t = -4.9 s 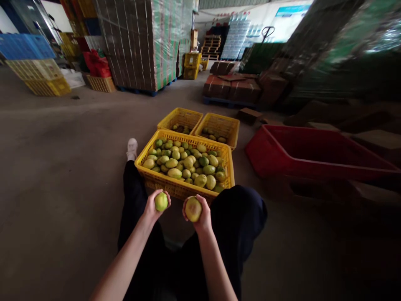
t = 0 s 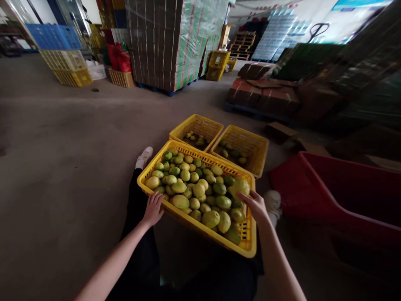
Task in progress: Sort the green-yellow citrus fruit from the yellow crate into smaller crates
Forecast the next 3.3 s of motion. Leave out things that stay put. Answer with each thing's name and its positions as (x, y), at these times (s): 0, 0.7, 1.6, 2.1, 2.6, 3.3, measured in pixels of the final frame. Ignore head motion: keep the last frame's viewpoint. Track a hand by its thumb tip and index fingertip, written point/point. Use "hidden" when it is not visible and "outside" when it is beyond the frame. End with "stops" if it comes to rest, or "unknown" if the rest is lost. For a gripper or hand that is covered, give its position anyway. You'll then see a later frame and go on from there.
large wrinkled yellow citrus: (240, 189) outside (205, 234) (203, 245) (196, 243) (201, 243)
round bright green citrus: hidden (171, 179) (174, 220) (177, 229) (175, 226) (178, 235)
left hand: (160, 208)/(165, 197) (170, 185)/(175, 178) (178, 236)/(175, 206) (181, 244)/(182, 213) (169, 209)/(181, 224) (179, 254)/(179, 221)
right hand: (239, 194)/(243, 191) (248, 290)/(241, 273) (190, 245)/(205, 217) (202, 248)/(206, 223) (206, 231)/(188, 233) (192, 256)/(207, 234)

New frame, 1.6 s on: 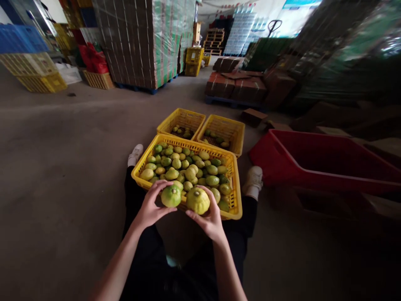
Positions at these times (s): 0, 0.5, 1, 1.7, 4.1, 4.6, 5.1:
large wrinkled yellow citrus: (198, 201) (197, 209) (192, 212) (197, 210) (204, 229) (206, 234) (209, 211)
round bright green citrus: (171, 196) (175, 201) (173, 203) (176, 207) hidden hidden (160, 200)
left hand: (176, 207)/(171, 184) (179, 210)/(178, 189) (165, 189)/(178, 202) (179, 221)/(175, 196) unknown
right hand: (187, 211)/(197, 188) (197, 209)/(199, 193) (199, 200)/(185, 206) (190, 221)/(200, 202) (267, 173)/(267, 160) (215, 218)/(212, 199) (221, 203)/(204, 199)

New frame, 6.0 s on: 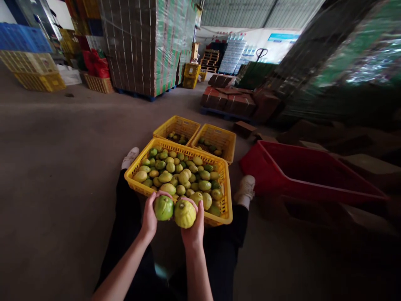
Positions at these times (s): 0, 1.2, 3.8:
left hand: (156, 191)/(166, 196) (156, 193)/(166, 196) (151, 186)/(153, 187)
right hand: (200, 199)/(183, 199) (193, 201)/(177, 199) (207, 178)/(209, 176)

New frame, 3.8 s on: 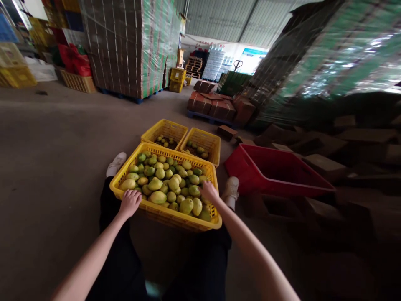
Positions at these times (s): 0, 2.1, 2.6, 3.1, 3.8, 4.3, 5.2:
large bumpy green citrus: hidden (200, 260) (186, 211) (175, 221) (174, 231) (180, 227) (191, 224)
small yellow lemon: (143, 181) (142, 179) (131, 212) (156, 220) (159, 220) (163, 221) (172, 230)
left hand: (140, 196)/(142, 196) (145, 175)/(141, 178) (125, 198)/(135, 199) (147, 204)/(158, 209) (145, 202)/(155, 202) (160, 203)/(162, 218) (172, 241)/(169, 215)
right hand: (197, 183)/(198, 182) (210, 257)/(194, 247) (199, 208)/(183, 202) (167, 237)/(180, 210) (172, 234)/(176, 208) (185, 213)/(176, 217) (183, 237)/(198, 218)

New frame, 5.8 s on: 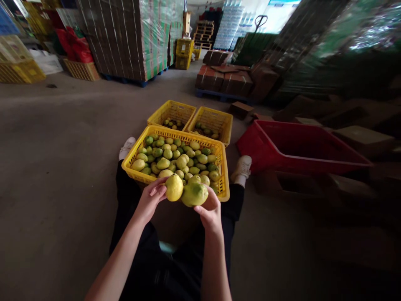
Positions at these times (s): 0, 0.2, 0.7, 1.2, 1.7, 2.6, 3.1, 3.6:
large bumpy green citrus: (195, 194) (191, 191) (191, 187) (190, 188) (190, 187) (186, 188) (187, 190) (182, 187)
small yellow lemon: (174, 187) (172, 185) (173, 186) (172, 183) (172, 182) (168, 185) (169, 185) (164, 185)
right hand: (196, 206)/(201, 186) (199, 198)/(197, 185) (194, 194)/(192, 181) (198, 196)/(194, 183) (199, 192)/(197, 182) (188, 200)/(189, 183) (193, 199)/(190, 187) (187, 190)/(183, 184)

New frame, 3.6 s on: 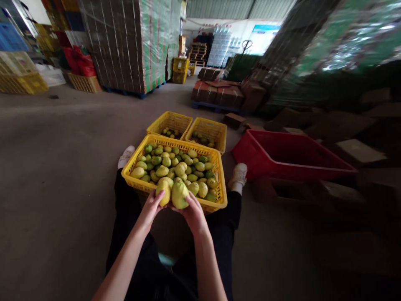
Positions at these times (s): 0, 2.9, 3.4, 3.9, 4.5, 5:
elongated pale yellow citrus: (202, 190) (202, 190) (202, 190) (202, 190) (200, 186) (230, 227)
left hand: (164, 191)/(164, 189) (159, 191)/(158, 189) (158, 188)/(157, 189) stops

